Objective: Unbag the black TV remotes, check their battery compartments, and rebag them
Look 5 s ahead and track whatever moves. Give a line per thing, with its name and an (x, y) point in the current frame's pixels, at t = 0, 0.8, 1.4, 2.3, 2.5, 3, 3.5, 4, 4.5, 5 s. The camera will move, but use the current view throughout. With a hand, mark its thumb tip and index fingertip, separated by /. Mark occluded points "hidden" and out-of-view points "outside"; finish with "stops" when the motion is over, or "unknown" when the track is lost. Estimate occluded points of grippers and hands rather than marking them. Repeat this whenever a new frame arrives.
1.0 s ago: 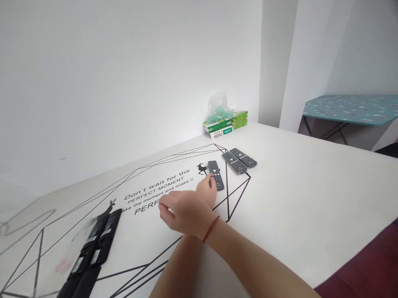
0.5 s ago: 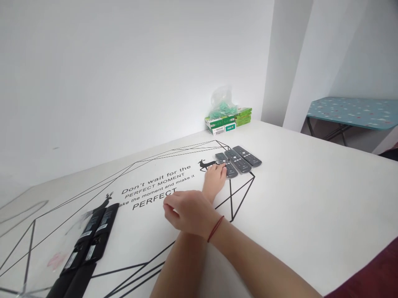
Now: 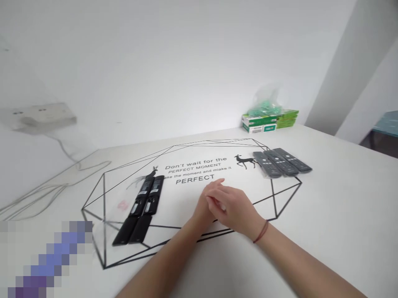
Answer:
black TV remote: (155, 195) (154, 198) (176, 207) (173, 200) (174, 194) (174, 198) (165, 201) (170, 200) (195, 195) (192, 198)
black battery cover: (140, 229) (143, 236) (177, 255) (187, 223) (189, 215) (188, 214) (176, 217) (182, 216) hidden hidden
left hand: (216, 195)/(219, 183) (147, 191)/(153, 185) (180, 204)/(174, 201) (178, 192)/(178, 190) (169, 182)/(172, 181) (159, 187)/(174, 182) (155, 185)/(167, 184) (162, 185)/(173, 185) (124, 203)/(127, 197) (119, 205)/(123, 199)
right hand: (211, 199)/(208, 204) (143, 247)/(141, 231) (179, 265)/(174, 258) (186, 227)/(183, 221) (188, 217)/(185, 210) (186, 215)/(180, 206) (180, 228)/(166, 206) (182, 225)/(175, 202) (193, 219)/(194, 208) (191, 221)/(192, 211)

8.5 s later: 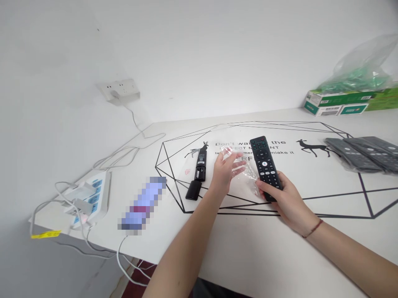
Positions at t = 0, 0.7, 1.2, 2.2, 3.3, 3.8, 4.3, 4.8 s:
black TV remote: (266, 168) (263, 170) (263, 171) (263, 172) (263, 172) (263, 171) (265, 171) (252, 184)
clear plastic sleeve bag: (241, 167) (232, 164) (230, 164) (232, 163) (231, 164) (228, 164) (207, 152) (207, 155)
left hand: (237, 152)/(233, 150) (223, 148)/(217, 147) (222, 147)/(221, 147) (225, 150)/(221, 148) (229, 151)/(222, 148) (226, 150)/(221, 147) (204, 147)/(199, 146) (196, 147)/(192, 145)
right hand: (257, 180)/(265, 179) (259, 178)/(265, 180) (264, 173)/(265, 181) (269, 171)/(263, 180) (269, 171)/(264, 181) (269, 171)/(262, 178) (272, 170)/(264, 180) (259, 182)/(258, 194)

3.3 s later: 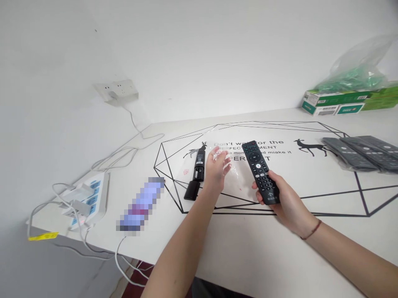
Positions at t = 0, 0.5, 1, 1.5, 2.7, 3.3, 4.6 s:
black TV remote: (261, 172) (260, 171) (262, 171) (249, 184) (234, 170) (239, 157) (239, 153)
clear plastic sleeve bag: (229, 164) (226, 164) (205, 153) (205, 156) (226, 163) (241, 160) (242, 157)
left hand: (226, 152)/(220, 148) (223, 150)/(218, 147) (202, 148)/(197, 146) (194, 147)/(190, 146) (219, 151)/(220, 147) (243, 155)/(244, 153) (248, 157)/(249, 156)
right hand: (266, 171)/(261, 180) (266, 171)/(259, 178) (269, 170)/(261, 179) (256, 182)/(255, 194) (251, 189)/(243, 176) (257, 181)/(259, 170) (262, 178)/(255, 176)

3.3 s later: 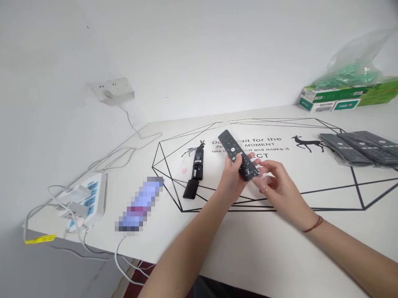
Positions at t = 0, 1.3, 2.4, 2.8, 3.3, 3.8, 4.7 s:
black TV remote: (238, 155) (239, 150) (243, 161) (255, 158) (267, 152) (279, 147) (272, 150)
clear plastic sleeve bag: (239, 157) (242, 154) (244, 163) (255, 160) (267, 154) (278, 149) (271, 151)
left hand: (241, 153)/(242, 151) (246, 155)/(247, 154) (240, 155)/(243, 166) (247, 161)/(256, 163) (269, 176)/(247, 147) (262, 167)/(244, 146) (255, 163)/(238, 148)
right hand: (256, 178)/(258, 167) (260, 175)/(253, 173) (255, 191)/(245, 190) (256, 178)/(255, 182) (263, 170)/(266, 174) (268, 165)/(264, 169) (257, 170)/(253, 169)

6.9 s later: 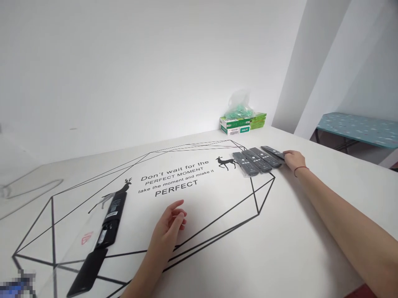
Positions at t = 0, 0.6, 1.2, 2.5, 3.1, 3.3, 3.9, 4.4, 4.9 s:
black TV remote: hidden (275, 158) (260, 178) stops
black TV remote: (112, 219) (112, 219) (114, 219) (159, 206) (153, 204) (154, 206) (153, 209) (161, 210) (175, 203)
black battery cover: (88, 272) (88, 272) (99, 283) (186, 211) (184, 214) (182, 215) (175, 218) (177, 219) hidden
clear plastic sleeve bag: hidden (275, 158) (260, 178) stops
left hand: (185, 212)/(184, 204) (173, 213)/(180, 208) (123, 225)/(111, 221) (158, 200)/(165, 203) (153, 200)/(168, 193) (155, 203)/(163, 189) (152, 202)/(173, 197) (160, 204)/(177, 200) (181, 213)/(168, 193)

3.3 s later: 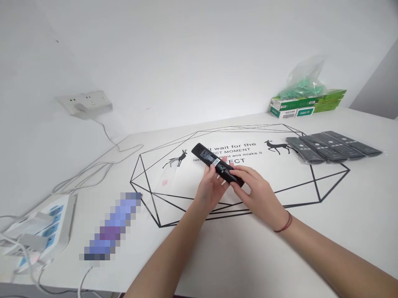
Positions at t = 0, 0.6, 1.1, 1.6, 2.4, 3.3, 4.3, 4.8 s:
black TV remote: (216, 165) (213, 169) (218, 171) (229, 168) (236, 179) (236, 179) (231, 179) (225, 182)
black battery cover: (236, 179) (225, 182) (226, 183) hidden hidden hidden hidden hidden
clear plastic sleeve bag: (167, 176) (167, 176) (167, 176) (167, 176) (164, 171) (203, 169) (193, 160) (185, 158)
left hand: (215, 164)/(218, 156) (209, 165)/(226, 164) (215, 167)/(228, 168) (235, 177)/(221, 160) (167, 174)/(167, 170) (195, 157)/(194, 160) (186, 156)/(178, 153) (185, 157)/(177, 156)
right hand: (235, 183)/(227, 173) (232, 191)/(220, 176) (233, 192)/(222, 179) (232, 188)/(228, 175) (229, 192)/(235, 187) (225, 189)/(232, 183) (229, 194)/(234, 187) (229, 200)/(231, 192)

